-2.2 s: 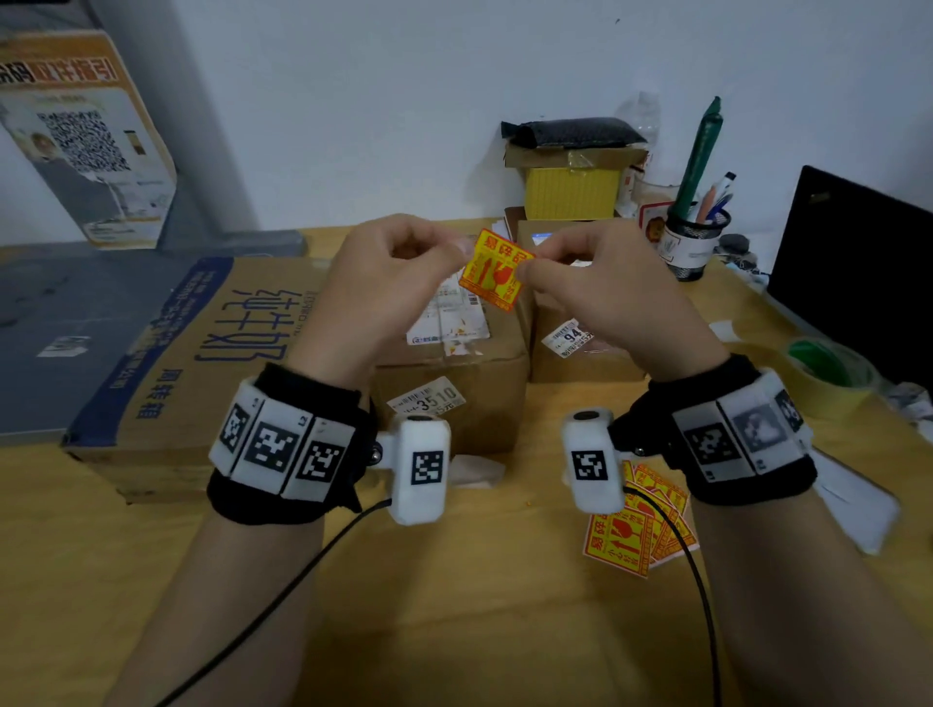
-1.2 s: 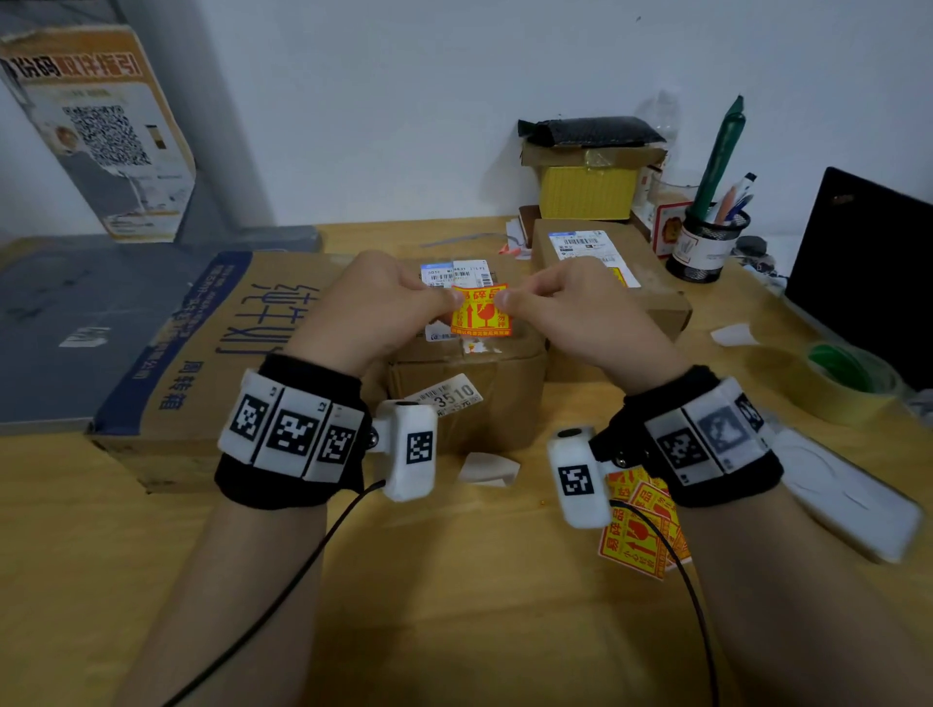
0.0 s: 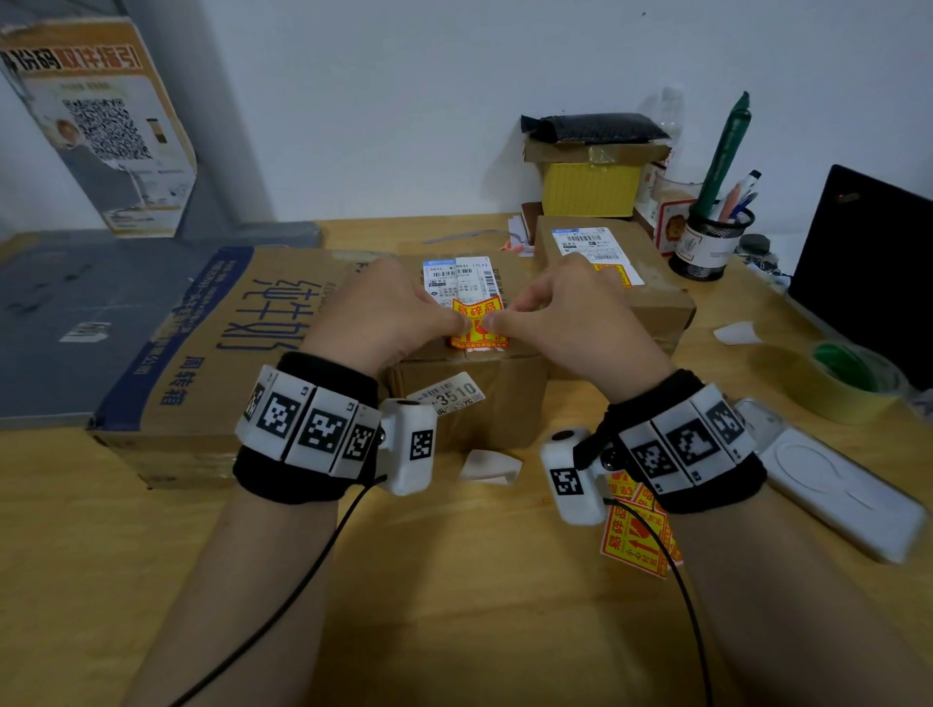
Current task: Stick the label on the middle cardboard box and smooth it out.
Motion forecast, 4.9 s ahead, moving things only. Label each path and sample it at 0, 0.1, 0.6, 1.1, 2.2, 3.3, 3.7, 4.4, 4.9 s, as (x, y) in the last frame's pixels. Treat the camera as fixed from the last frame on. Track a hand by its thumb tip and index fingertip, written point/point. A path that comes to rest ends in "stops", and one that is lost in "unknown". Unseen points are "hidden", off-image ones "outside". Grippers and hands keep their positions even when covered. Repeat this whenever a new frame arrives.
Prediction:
yellow fragile label: (478, 325) (478, 325) (478, 326) (476, 328) (460, 347) stops
left hand: (473, 319)/(453, 330) (474, 321)/(451, 332) (471, 322)/(451, 332) (447, 296)/(443, 331) (420, 339)/(441, 295) (418, 337)/(443, 300) (414, 331)/(446, 302) stops
right hand: (476, 312)/(509, 332) (476, 313)/(510, 332) (477, 318)/(524, 329) (492, 312)/(522, 327) (454, 313)/(444, 326) (468, 314)/(467, 340) (483, 321)/(489, 349) (502, 316)/(525, 351) (506, 324)/(518, 359)

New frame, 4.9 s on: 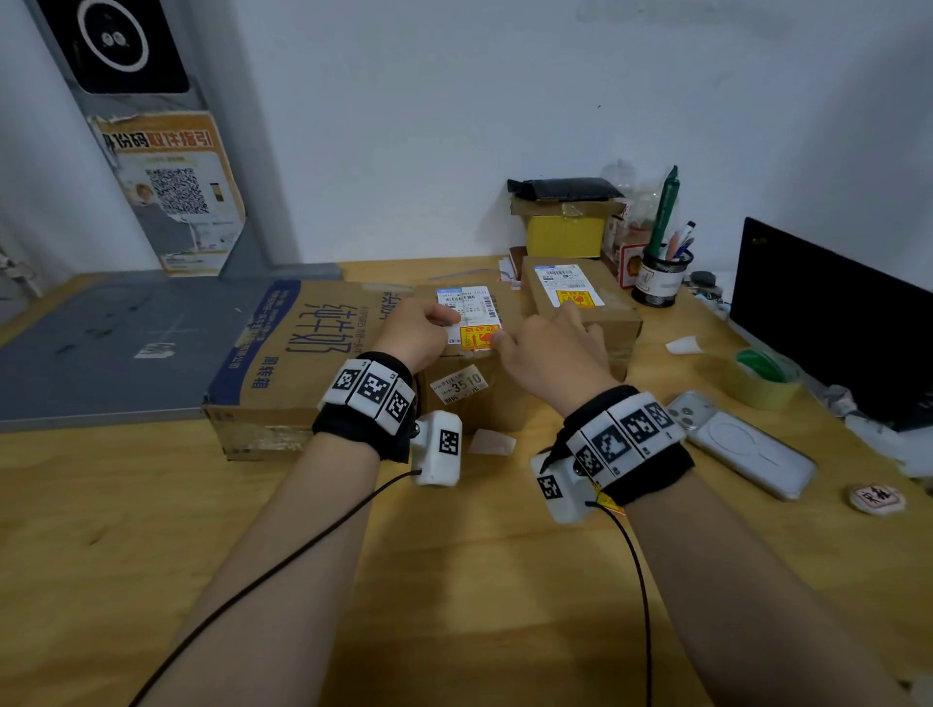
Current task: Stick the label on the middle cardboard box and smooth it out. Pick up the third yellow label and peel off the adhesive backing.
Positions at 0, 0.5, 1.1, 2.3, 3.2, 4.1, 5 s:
small cardboard box marked 3510: (469, 357) (469, 353) (488, 299) (505, 277) stops
large cardboard milk box with blue print: (302, 359) (302, 359) (302, 359) (383, 381) (469, 413) (470, 406) (470, 406)
yellow fragile label: hidden hidden hidden hidden hidden (594, 406) (520, 291)
left hand: (436, 338)/(460, 319) (440, 336)/(464, 311) (445, 299)/(461, 290) (283, 406)/(317, 355) (429, 414)/(430, 396) (534, 348)/(546, 336) (487, 286)/(501, 296)
right hand: (502, 328)/(511, 356) (471, 353)/(481, 334) (504, 291)/(503, 293) (454, 398)/(477, 413) (568, 414)/(571, 424) (601, 409)/(612, 419) (534, 284)/(527, 299)

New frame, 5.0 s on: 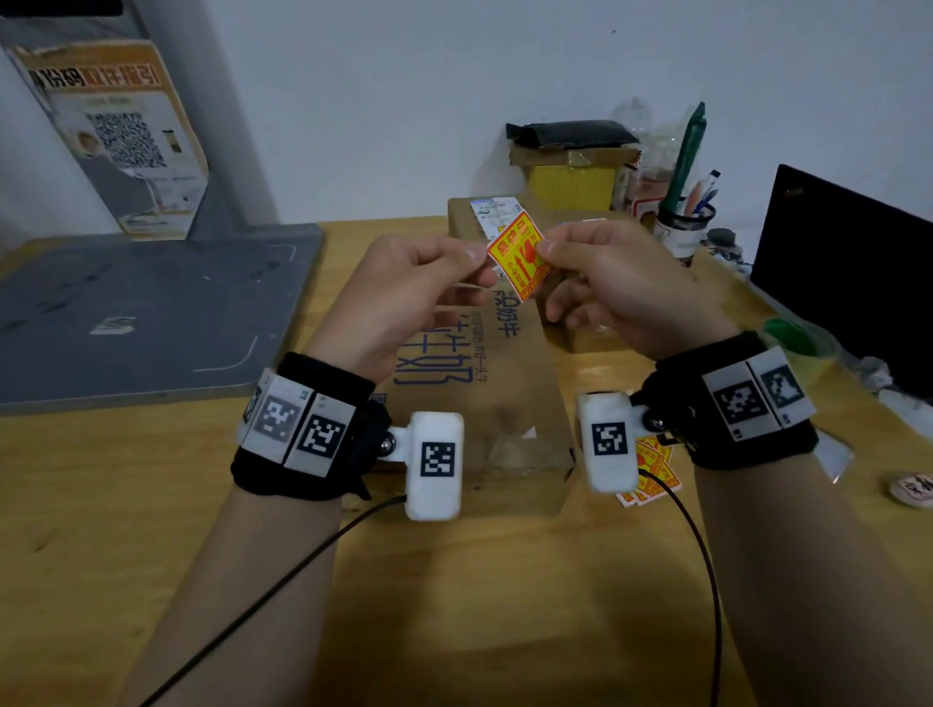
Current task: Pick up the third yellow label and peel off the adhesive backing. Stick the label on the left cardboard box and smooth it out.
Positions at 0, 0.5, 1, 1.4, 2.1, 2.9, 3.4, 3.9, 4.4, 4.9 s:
yellow fragile label: (519, 255) (504, 273) (527, 299) (581, 289) (696, 335) (594, 337) (513, 345) (500, 383) (513, 403) (520, 403)
white label backing paper: hidden hidden hidden (552, 299) (620, 359) hidden hidden hidden hidden hidden
left hand: (479, 250)/(497, 262) (488, 253)/(501, 271) (515, 263)/(526, 290) (544, 284)/(543, 311) (602, 328)/(599, 352) (593, 355)/(579, 334) (485, 330)/(492, 317) (472, 374)/(474, 379) (497, 387)/(476, 401) (507, 386)/(475, 395)
right hand: (537, 247)/(529, 265) (510, 256)/(512, 252) (529, 246)/(529, 278) (600, 266)/(594, 293) (738, 313)/(729, 338) (588, 312)/(583, 345) (538, 333)/(544, 350) (518, 369)/(525, 393) (529, 386)/(543, 415) (534, 388)/(541, 398)

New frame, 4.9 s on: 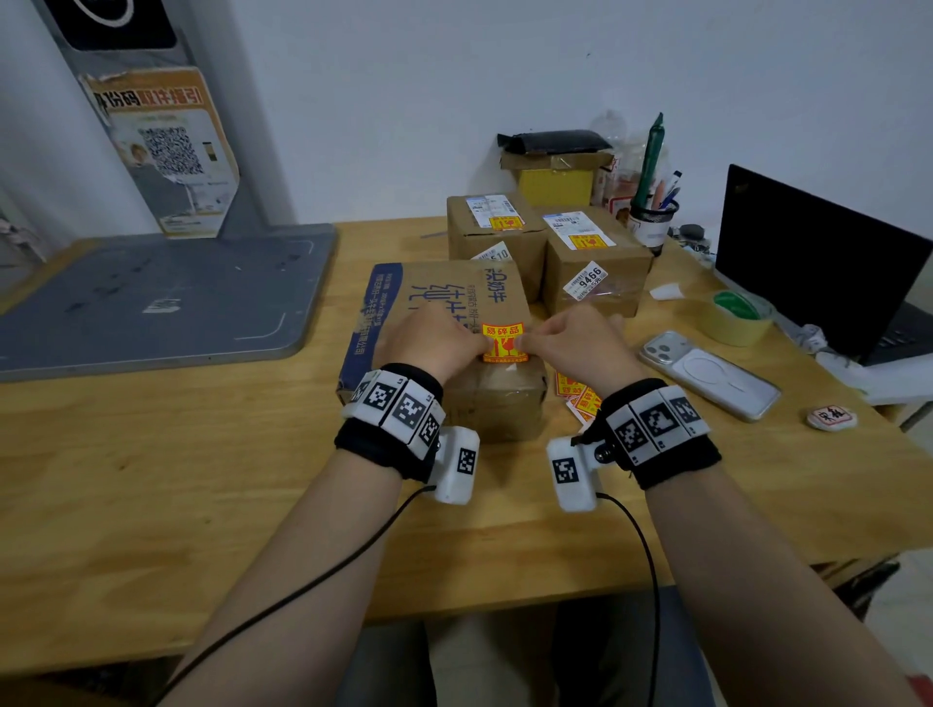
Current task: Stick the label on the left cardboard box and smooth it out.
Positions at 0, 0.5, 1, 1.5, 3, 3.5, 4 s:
left hand: (495, 334)/(470, 345) (498, 340)/(469, 350) (489, 343)/(461, 359) (459, 322)/(465, 351) (461, 324)/(465, 349) (464, 321)/(466, 352) (413, 361)/(406, 319)
right hand: (516, 332)/(522, 344) (509, 340)/(526, 346) (520, 338)/(530, 327) (511, 330)/(483, 356) (532, 332)/(510, 357) (543, 324)/(519, 348) (533, 347)/(536, 331)

